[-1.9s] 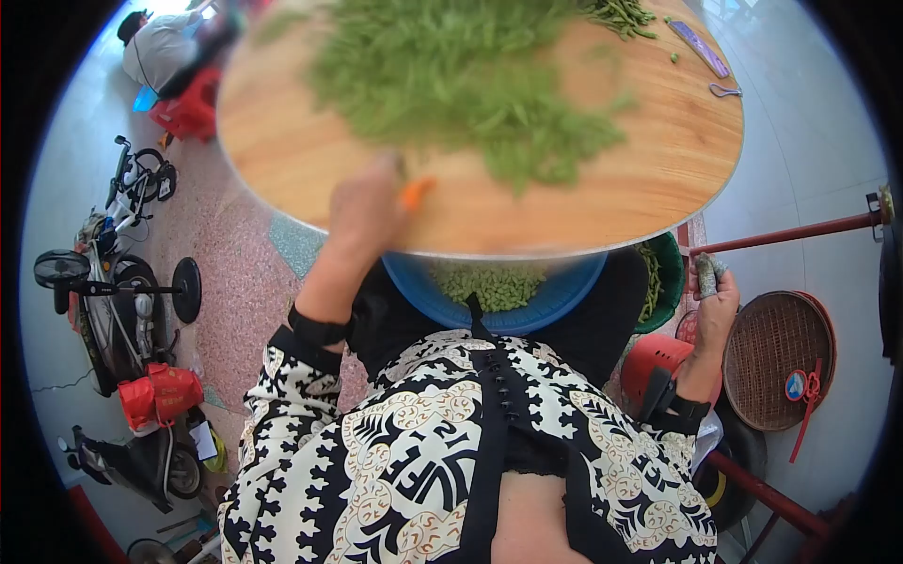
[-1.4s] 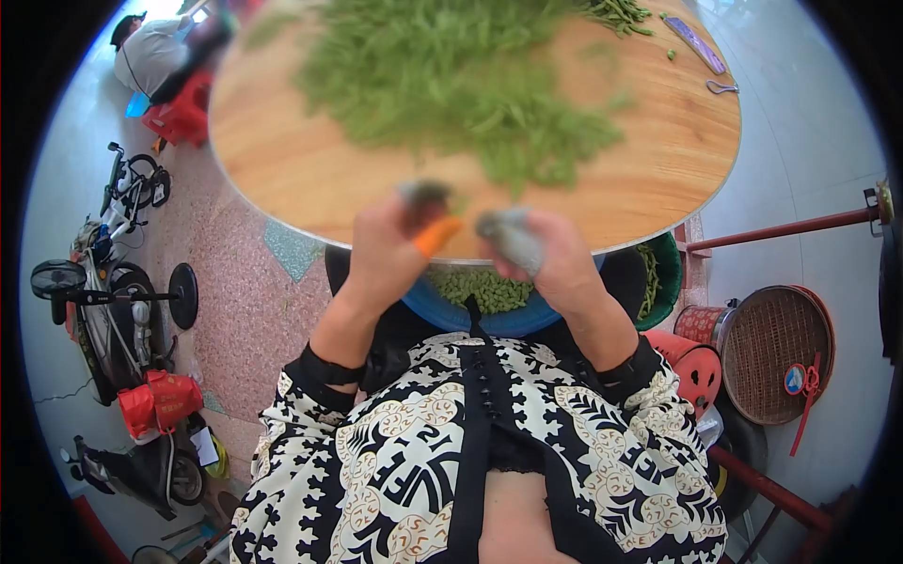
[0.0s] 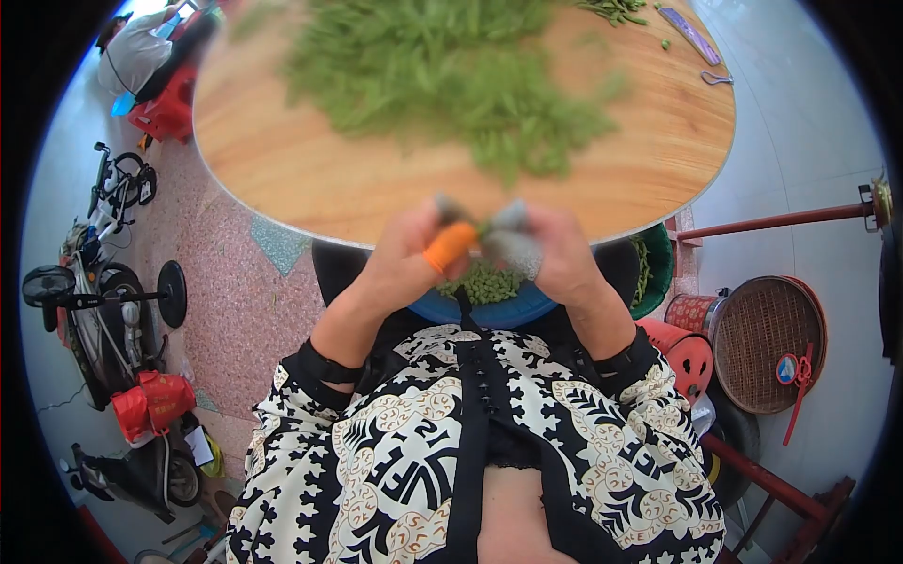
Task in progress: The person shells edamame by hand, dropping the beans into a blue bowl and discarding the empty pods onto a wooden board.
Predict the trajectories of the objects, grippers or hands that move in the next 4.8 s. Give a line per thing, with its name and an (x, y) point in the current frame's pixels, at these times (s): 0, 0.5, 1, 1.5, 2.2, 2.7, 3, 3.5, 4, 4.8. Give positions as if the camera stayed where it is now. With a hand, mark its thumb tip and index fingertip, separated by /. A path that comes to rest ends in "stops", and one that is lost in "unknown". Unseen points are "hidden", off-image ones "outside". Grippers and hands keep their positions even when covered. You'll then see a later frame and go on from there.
green edamame pod: (481, 228) (498, 246) (627, 261) hidden hidden hidden hidden hidden hidden hidden
left hand: (472, 234)/(471, 236) (494, 255)/(488, 253) (509, 292)/(505, 236) (368, 191)/(408, 205) (475, 255)/(492, 255) (332, 221)/(362, 229) (320, 226)/(354, 239) (316, 236)/(345, 240) (330, 218)/(352, 220) (418, 131)/(410, 122)
right hand: (495, 244)/(489, 239) (512, 270)/(506, 263) (636, 271)/(633, 259) (682, 258)/(681, 245) (424, 48)/(423, 41) (484, 155)/(484, 141) (553, 199)/(552, 184) (549, 214)/(551, 202) (549, 212)/(551, 200) (561, 212)/(561, 197)

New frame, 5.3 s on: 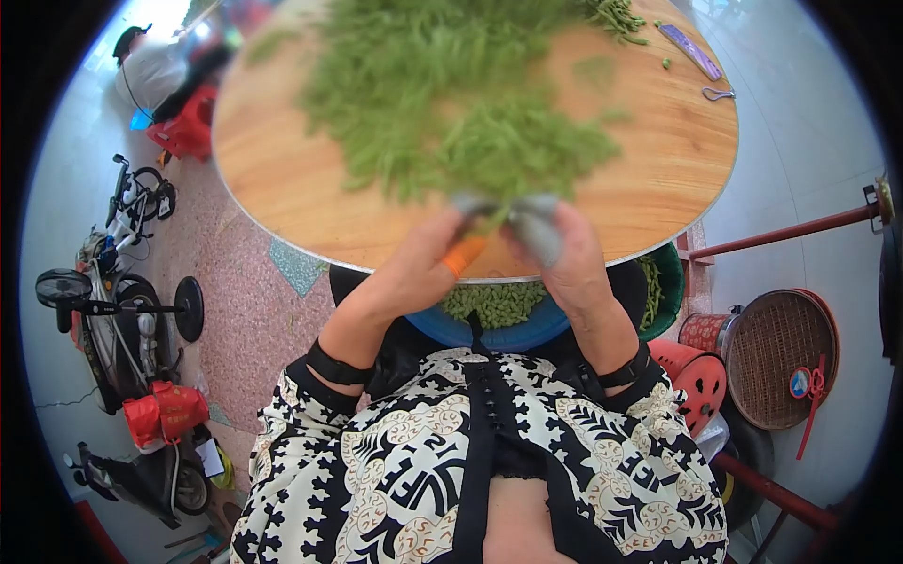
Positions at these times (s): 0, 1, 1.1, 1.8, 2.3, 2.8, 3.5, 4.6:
green edamame pod: (495, 220) (499, 226) (491, 227) (490, 243) (492, 253) (502, 248) (505, 250) (495, 205)
left hand: (485, 239)/(492, 211) (484, 249)/(489, 227) (475, 245)/(480, 225) (470, 269)/(462, 257) (461, 230)/(487, 271) (499, 265)/(488, 247) (499, 269)/(488, 253) (488, 208)/(498, 203)
right hand: (521, 219)/(515, 209) (505, 235)/(500, 223) (503, 241)/(500, 232) (496, 253)/(491, 250) (514, 267)/(504, 257) (515, 266)/(507, 264) (522, 253)/(513, 257) (515, 212)/(514, 211)

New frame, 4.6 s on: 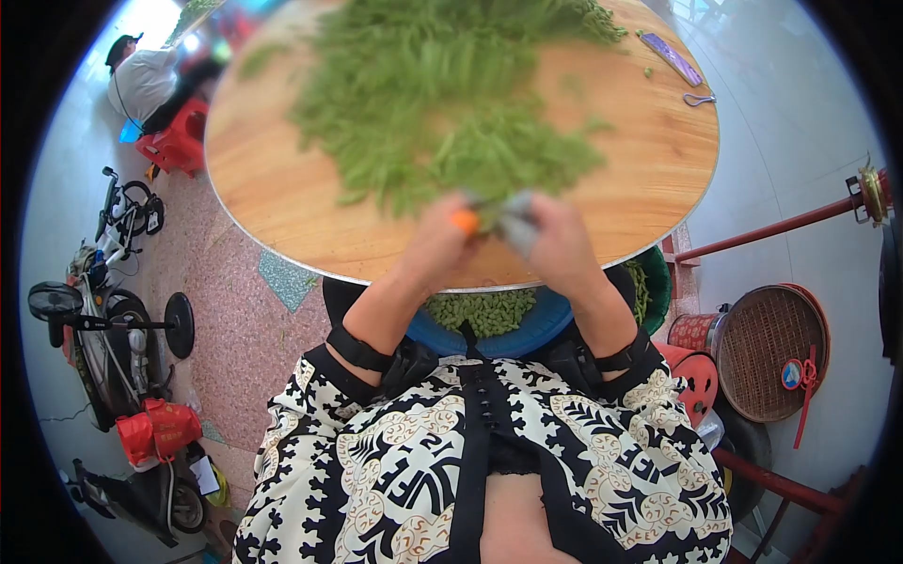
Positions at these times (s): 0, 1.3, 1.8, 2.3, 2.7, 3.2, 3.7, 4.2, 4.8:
green edamame pod: hidden hidden (478, 219) (487, 231) (489, 235) (492, 243) (498, 241) (487, 251) (623, 256)
left hand: (481, 219)/(491, 214) (424, 188)/(418, 177) (468, 235)/(472, 216) (477, 251)/(474, 226) (480, 253)/(477, 230) (480, 258)/(480, 237) (485, 252)/(484, 238) (477, 247)/(486, 243) (495, 293)/(512, 288)
right hand: (507, 222)/(506, 222) (657, 260)/(654, 249) (495, 232)/(485, 225) (493, 245)/(488, 242) (498, 250)/(490, 247) (497, 253)/(491, 250) (503, 258)/(497, 246) (495, 272)/(490, 260) (625, 263)/(621, 254)

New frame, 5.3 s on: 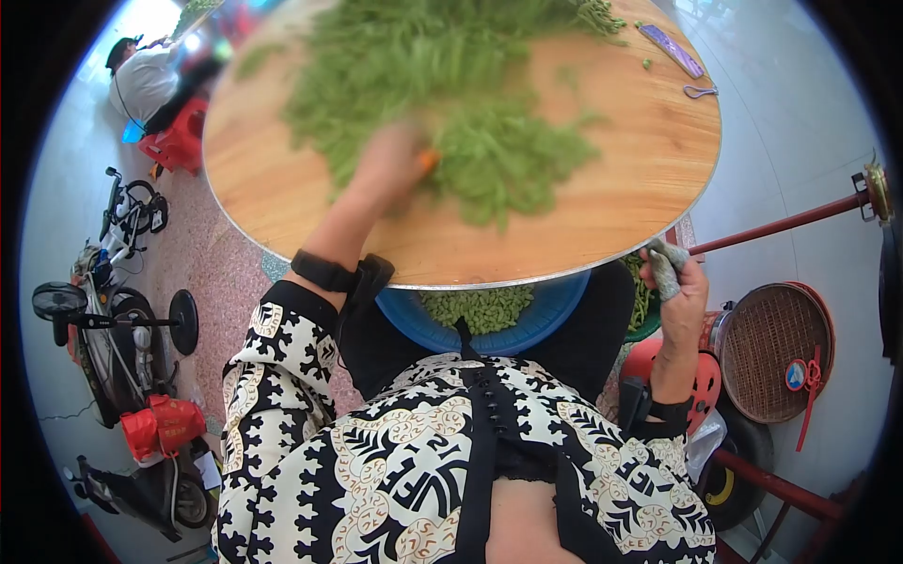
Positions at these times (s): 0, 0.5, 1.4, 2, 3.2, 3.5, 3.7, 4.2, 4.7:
green edamame pod: hidden (472, 217) (478, 224) (465, 218) (453, 213) (460, 218) (467, 224) (508, 228) hidden
left hand: (439, 153)/(416, 146) (460, 238)/(454, 212) (470, 247)/(469, 229) (446, 214)/(459, 209) (449, 212)/(455, 194) (454, 210)/(461, 197) (462, 225)/(472, 214) (459, 252)/(480, 239) (436, 184)/(430, 168)
right hand: (656, 257)/(654, 243) (498, 225)/(485, 228) (486, 239)/(481, 232) (487, 228)/(482, 219) (474, 224)/(469, 213) (476, 235)/(469, 218) (486, 240)/(479, 223) (524, 239)/(524, 227) (670, 279)/(668, 272)

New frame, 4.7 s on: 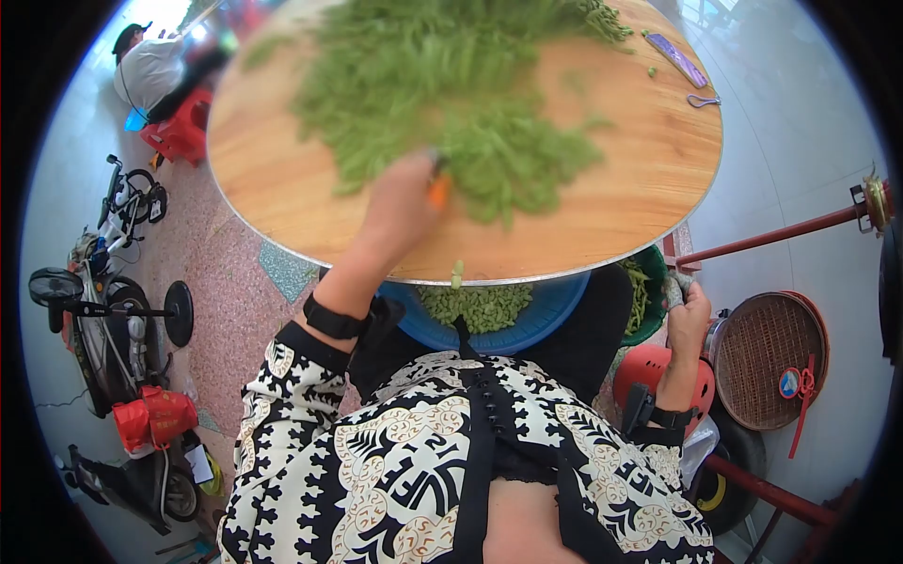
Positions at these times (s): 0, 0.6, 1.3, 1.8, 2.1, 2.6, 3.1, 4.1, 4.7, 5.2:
green edamame pod: hidden (472, 208) (469, 219) (470, 221) (473, 219) (478, 207) (474, 202) (470, 218) (462, 214) (465, 229)
left hand: (446, 179)/(440, 164) (471, 227)/(465, 204) (465, 236)/(455, 217) (464, 239)/(454, 222) (471, 234)/(459, 218) (473, 213)/(468, 211) (458, 200)/(466, 207) (457, 220)/(459, 221) (456, 210)/(462, 217) (444, 230)/(463, 224)
right hand: (670, 283)/(668, 276) (494, 221)/(484, 218) (483, 231)/(476, 225) (483, 234)/(476, 228) (483, 225)/(475, 222) (485, 223)/(480, 219) (491, 220)/(483, 218) (483, 226)/(480, 218) (471, 229)/(468, 223) (474, 244)/(472, 231)

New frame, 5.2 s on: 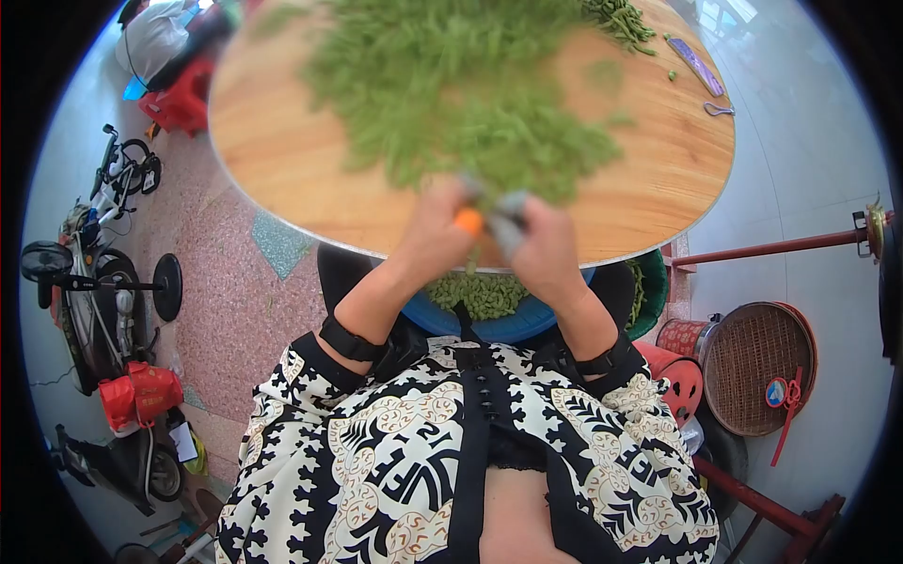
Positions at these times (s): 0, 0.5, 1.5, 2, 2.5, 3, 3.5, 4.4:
green edamame pod: (488, 213) (648, 238) hidden hidden hidden hidden hidden hidden
green edamame pod: hidden hidden (514, 208) (511, 207) (504, 209) (505, 212) (505, 212) (487, 204)
left hand: (465, 213)/(486, 207) (478, 273)/(499, 261) (490, 217)/(486, 204) (491, 227)/(490, 206) (491, 231)/(486, 206) (491, 232)/(489, 206) (499, 228)/(496, 218) (480, 194)/(481, 196)
right hand: (497, 229)/(496, 216) (658, 248)/(658, 237) (527, 228)/(517, 222) (531, 222)/(520, 215) (518, 224)/(505, 215) (520, 223)/(509, 216) (514, 226)/(510, 214) (492, 216)/(492, 219)

